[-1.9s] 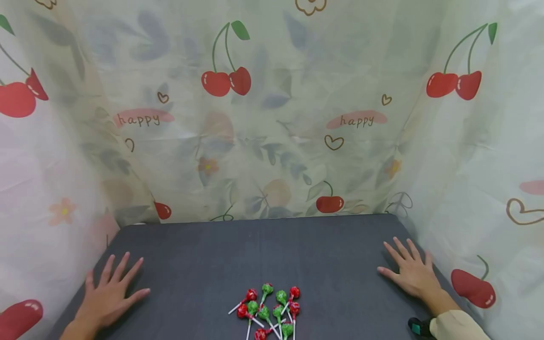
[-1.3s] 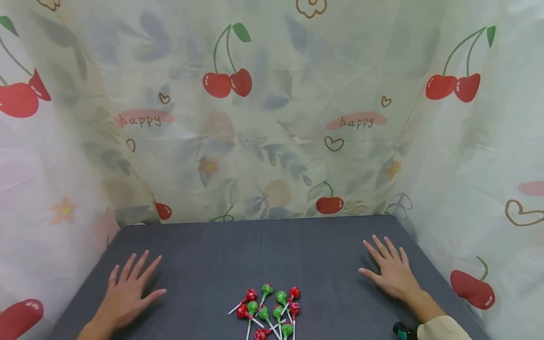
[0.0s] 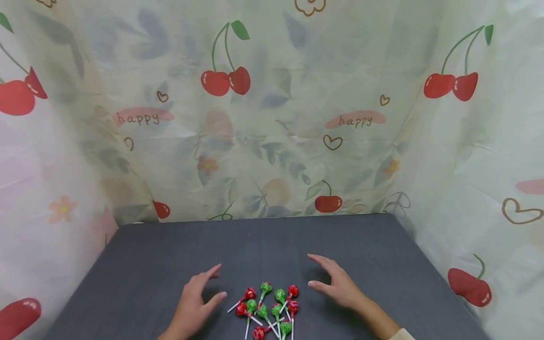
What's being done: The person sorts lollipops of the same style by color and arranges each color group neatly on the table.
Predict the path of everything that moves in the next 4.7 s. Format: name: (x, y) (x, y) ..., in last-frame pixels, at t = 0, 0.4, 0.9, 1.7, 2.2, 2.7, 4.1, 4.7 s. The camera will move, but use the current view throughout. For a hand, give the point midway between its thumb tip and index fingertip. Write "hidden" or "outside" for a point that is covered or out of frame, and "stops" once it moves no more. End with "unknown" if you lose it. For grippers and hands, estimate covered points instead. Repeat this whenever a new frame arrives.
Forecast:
green lollipop: (251, 308) (251, 308) (251, 308) (252, 305) (252, 305) (252, 306) (234, 255) (218, 253)
left hand: (226, 274) (239, 283) (249, 294) (258, 297) (259, 300) (258, 299) (239, 248) (223, 246)
right hand: (307, 265) (294, 271) (277, 273) (262, 281) (266, 285) stops

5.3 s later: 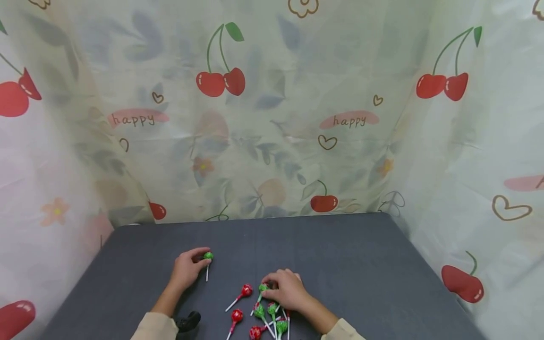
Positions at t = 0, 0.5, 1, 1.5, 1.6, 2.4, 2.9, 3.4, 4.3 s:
green lollipop: (263, 289) (263, 290) (262, 285) (258, 266) (256, 263) (248, 249) (241, 249) (235, 257) (226, 261)
right hand: (261, 285) (261, 284) (262, 281) (258, 261) (255, 259) (247, 243) (241, 243) (237, 251) (228, 254)

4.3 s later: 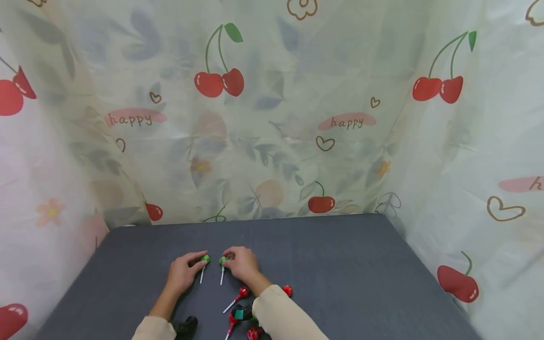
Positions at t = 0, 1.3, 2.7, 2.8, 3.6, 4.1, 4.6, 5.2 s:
right hand: (225, 255) (218, 255) (221, 253) (221, 252) (240, 253) (262, 268) (273, 283) (274, 287)

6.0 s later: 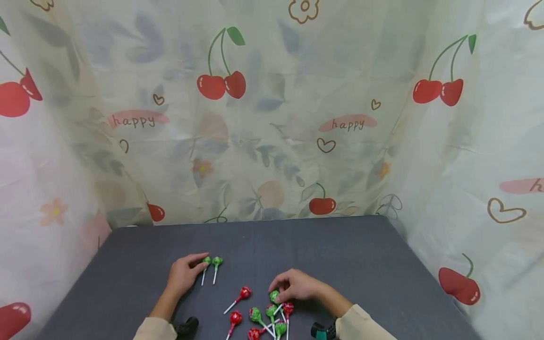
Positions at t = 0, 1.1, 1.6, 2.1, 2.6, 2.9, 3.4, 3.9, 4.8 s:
green lollipop: (275, 297) (274, 295) (275, 286) (272, 268) (267, 248) (260, 243) (251, 243) (237, 255) (228, 263)
right hand: (273, 292) (272, 290) (272, 281) (269, 262) (265, 243) (258, 238) (250, 239) (238, 249) (229, 257)

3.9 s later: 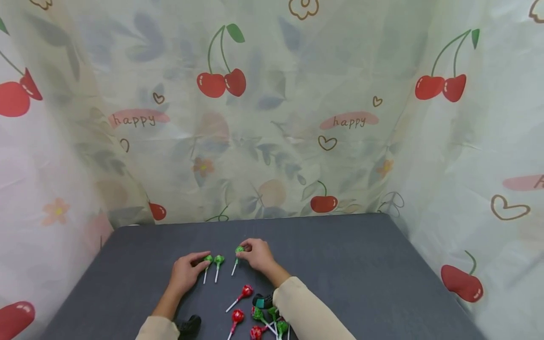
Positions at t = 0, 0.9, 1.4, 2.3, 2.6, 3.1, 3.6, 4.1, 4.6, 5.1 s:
green lollipop: (239, 253) (230, 261) stops
right hand: (240, 248) (230, 255) (230, 254) (232, 253) (235, 253) (247, 254) (256, 262) (265, 276) (267, 289) (268, 300)

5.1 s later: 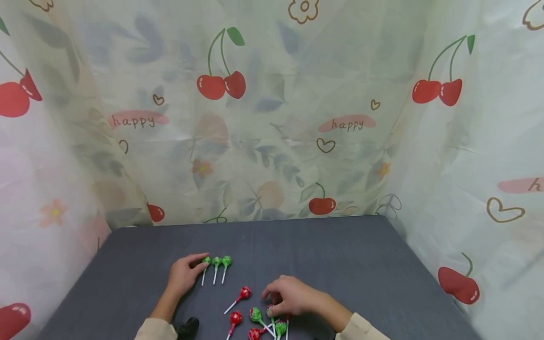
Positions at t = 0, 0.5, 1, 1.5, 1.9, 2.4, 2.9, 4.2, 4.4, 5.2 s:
green lollipop: (271, 314) (271, 312) (271, 309) (270, 292) (267, 280) (261, 264) (254, 252) (238, 262) stops
right hand: (267, 301) (268, 306) (268, 303) (268, 286) (265, 273) (260, 257) (254, 246) (239, 255) stops

